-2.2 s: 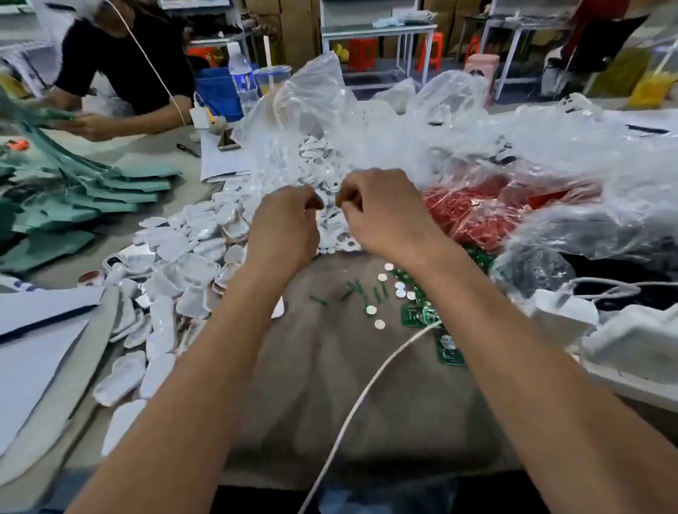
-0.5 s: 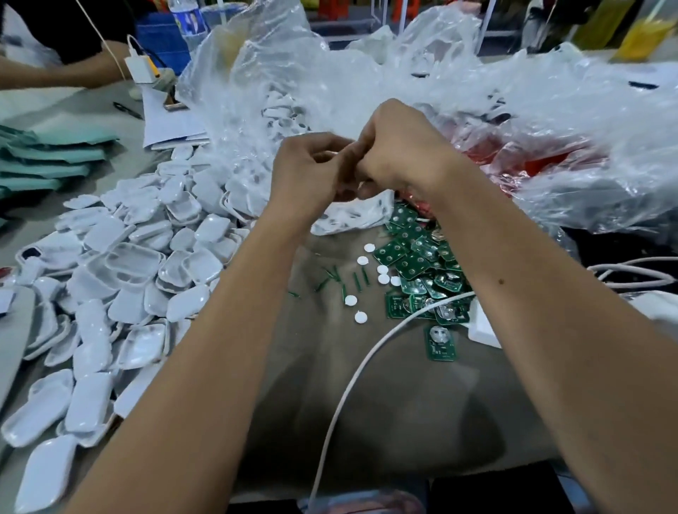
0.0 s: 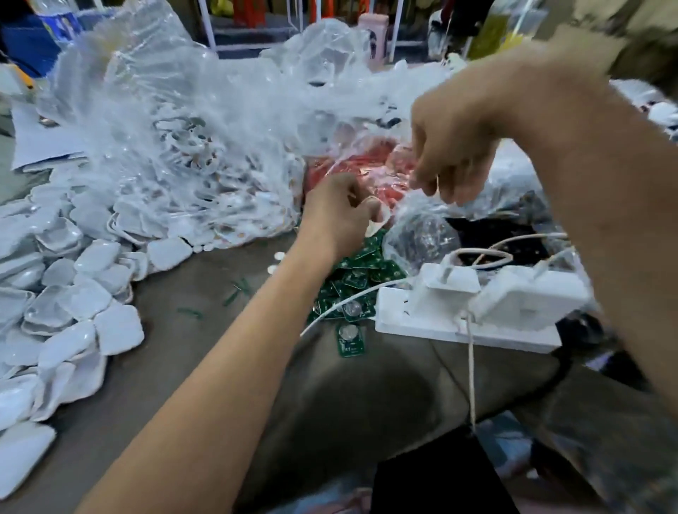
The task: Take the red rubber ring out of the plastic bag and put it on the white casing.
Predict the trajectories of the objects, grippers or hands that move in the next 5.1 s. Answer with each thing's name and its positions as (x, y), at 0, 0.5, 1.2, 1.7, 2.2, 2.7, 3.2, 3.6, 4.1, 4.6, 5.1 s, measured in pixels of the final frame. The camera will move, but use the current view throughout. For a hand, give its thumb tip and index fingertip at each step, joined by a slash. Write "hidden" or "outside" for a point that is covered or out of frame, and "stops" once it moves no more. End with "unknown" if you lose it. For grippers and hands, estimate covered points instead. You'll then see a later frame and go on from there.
white plastic casing: (374, 215) (392, 196) hidden hidden hidden hidden hidden (295, 193) (203, 227) (186, 218) (205, 219)
red rubber ring: hidden hidden hidden hidden hidden hidden hidden (296, 140) (240, 257) (229, 267) (243, 239)
plastic bag of red rings: (366, 173) (366, 173) (366, 173) (381, 164) (367, 163) (366, 164) (382, 171) (347, 185) stops
left hand: (376, 203)/(373, 208) (388, 199)/(391, 193) (379, 199)/(397, 186) (379, 186)/(394, 187) (381, 186)/(391, 183) (369, 189)/(388, 176) (360, 185)/(372, 166) (295, 200)/(305, 184) (217, 229)/(221, 216) (190, 206)/(190, 201) (213, 217)/(221, 203)

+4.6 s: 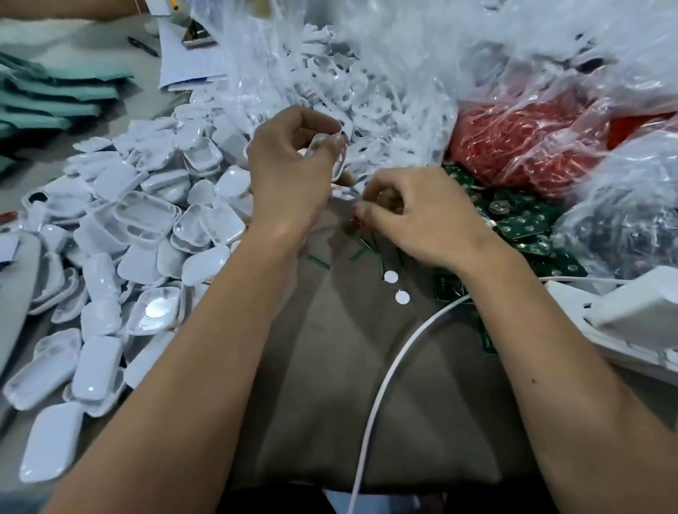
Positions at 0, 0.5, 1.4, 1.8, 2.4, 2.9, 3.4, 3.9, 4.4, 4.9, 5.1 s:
white plastic casing: (327, 155) (346, 159) (353, 168) (353, 167) (353, 174) (355, 184) (352, 177) (383, 190) (396, 185) (407, 190) (404, 185)
red rubber ring: (357, 219) (378, 189) (392, 163) (387, 161) (388, 164) (384, 178) (418, 165) (421, 166) (409, 181) stops
left hand: (335, 142)/(336, 136) (353, 159)/(368, 143) (385, 177)/(381, 171) (389, 179)/(383, 172) (391, 180)/(381, 179) (392, 195)/(381, 197) (348, 147)/(382, 162) (381, 169)/(381, 164) (397, 201)/(397, 168) (409, 196)/(417, 172) (412, 189)/(407, 168)
right hand: (360, 207)/(368, 209) (387, 178)/(387, 178) (394, 169)/(395, 167) (395, 167)/(400, 163) (398, 167)/(402, 166) (390, 173)/(396, 175) (415, 160)/(405, 160) (427, 163)/(411, 153) (419, 172)/(410, 160) stops

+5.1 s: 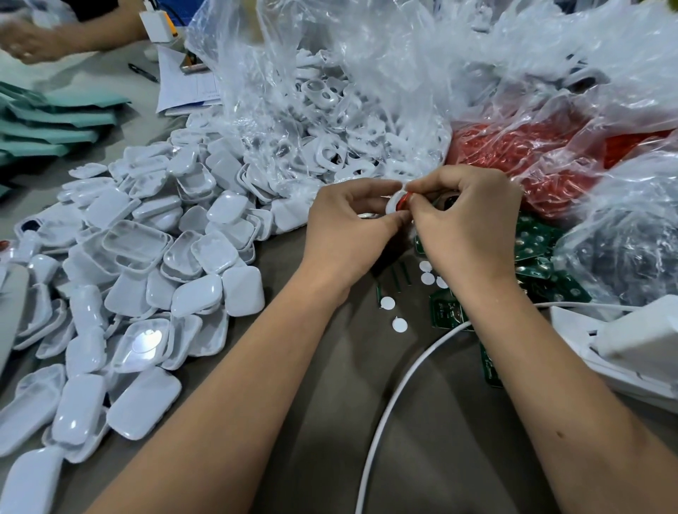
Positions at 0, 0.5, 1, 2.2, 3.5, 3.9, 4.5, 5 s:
red rubber ring: (403, 201) (398, 196) (400, 194) (400, 194) (394, 196) (386, 194) (388, 192) (392, 186)
left hand: (408, 212)/(402, 191) (396, 210)/(391, 190) (396, 214)/(390, 190) (402, 216)/(396, 188) (398, 216)/(391, 192) (387, 213)/(391, 182) (388, 195)/(389, 182) (398, 201)/(395, 175)
right hand: (416, 193)/(406, 185) (407, 183)/(407, 179) (408, 175)/(409, 173) (408, 174)/(408, 174) (401, 183)/(405, 184) (397, 189)/(386, 200) (396, 186)/(394, 194) (405, 174)/(400, 196)

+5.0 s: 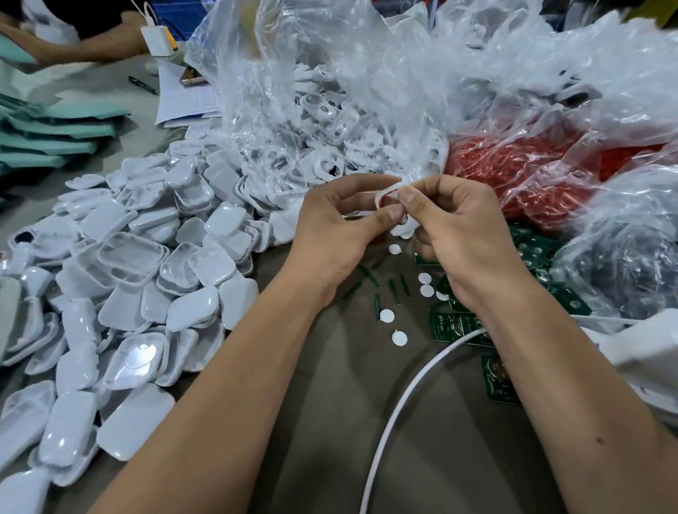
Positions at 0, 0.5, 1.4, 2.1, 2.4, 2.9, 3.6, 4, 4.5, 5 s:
white plastic casing: (396, 209) (353, 183) (393, 195) (385, 203) (386, 204) (390, 208) (392, 202) (401, 193) (386, 188) (389, 186)
red rubber ring: (391, 198) (347, 170) (399, 187) (396, 201) (397, 203) (404, 207) (403, 200) (409, 192) hidden hidden
black oval sensor: hidden (420, 201) (419, 182) (400, 202) (398, 203) (404, 208) (403, 200) (409, 193) hidden hidden
left hand: (397, 213)/(394, 187) (348, 175)/(352, 167) (395, 206)/(387, 184) (385, 208)/(395, 181) (381, 209)/(390, 181) (387, 213)/(396, 188) (384, 208)/(393, 185) (390, 195)/(391, 182) (386, 183)/(390, 174) (384, 185)/(390, 167)
right hand: (403, 186)/(399, 208) (418, 210)/(413, 181) (416, 190)/(411, 186) (412, 199)/(409, 185) (415, 197)/(402, 190) (393, 211)/(408, 187) (415, 196)/(414, 185) (413, 186)/(431, 165) (387, 199)/(397, 171) (418, 180)/(406, 175)

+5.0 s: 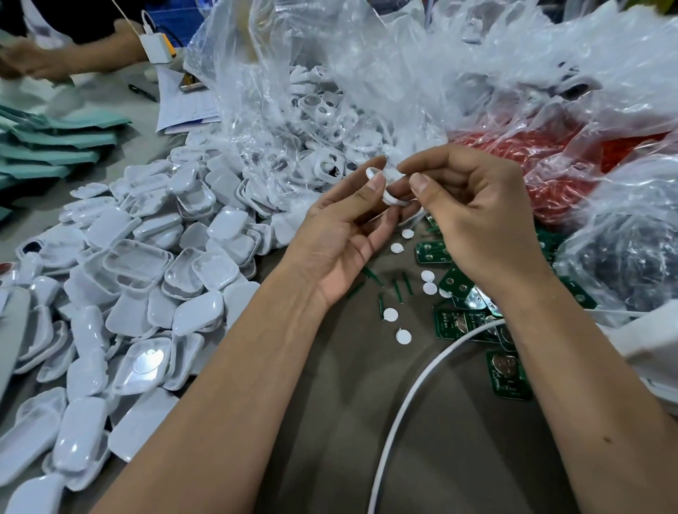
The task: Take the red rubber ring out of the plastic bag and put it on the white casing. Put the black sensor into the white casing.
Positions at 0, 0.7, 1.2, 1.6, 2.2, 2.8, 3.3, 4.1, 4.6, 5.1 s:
white plastic casing: (389, 185) (386, 194) (389, 203) (350, 187) (356, 191) (388, 210) (389, 210) (394, 208) (400, 219) (396, 231)
black oval sensor: hidden (386, 204) (394, 216) (359, 198) (362, 205) (379, 216) (383, 216) (388, 216) (392, 225) (392, 239)
small white round button: (396, 248) (396, 248) (396, 248) (396, 248) (397, 222) (397, 195) (395, 203) (398, 200) hidden hidden
left hand: (384, 184)/(389, 166) (375, 197)/(392, 174) (390, 217)/(400, 185) (356, 201)/(356, 176) (358, 206)/(354, 181) (386, 223)/(393, 190) (391, 220)/(396, 189) (394, 223)/(398, 189) (396, 233)/(407, 197) (390, 232)/(408, 207)
right hand: (418, 178)/(405, 174) (471, 106)/(467, 97) (465, 96)/(478, 82) (446, 150)/(424, 140) (390, 233)/(408, 237) (402, 186)/(402, 190) (398, 196)/(401, 200) (398, 197)/(405, 197) (402, 210)/(414, 205) (398, 223)/(409, 215)

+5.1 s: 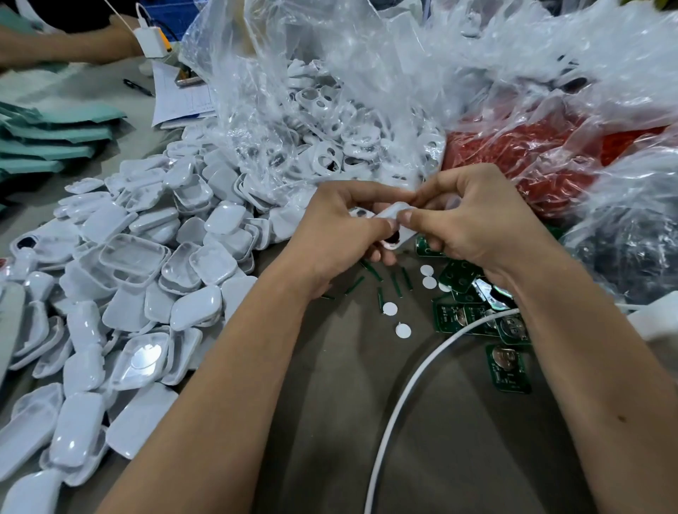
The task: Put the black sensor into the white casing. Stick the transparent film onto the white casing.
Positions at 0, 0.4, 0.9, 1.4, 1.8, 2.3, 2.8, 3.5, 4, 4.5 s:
white plastic casing: (395, 225) (397, 242) (395, 250) stops
black oval sensor: (391, 233) (387, 248) (384, 253) (386, 251) (383, 248) stops
transparent film: hidden hidden hidden (425, 192) (431, 197) (401, 190) (402, 198) (391, 233) (393, 242) (393, 244)
left hand: (389, 226)/(407, 201) (387, 241)/(385, 233) (386, 245)/(384, 236) (376, 245)/(379, 236) (372, 227)/(387, 220) (389, 195)/(389, 202) (383, 196)/(383, 206) (349, 250)/(379, 228) (398, 277)/(394, 224) (395, 269)/(391, 228)
right hand: (397, 217)/(408, 209) (394, 236)/(409, 231) (394, 243)/(413, 225) (404, 187)/(428, 181) (436, 211)/(413, 164) (405, 183)/(424, 150) (411, 176)/(415, 178) (401, 208)/(407, 228) (399, 219)/(414, 243) (395, 221)/(406, 235)

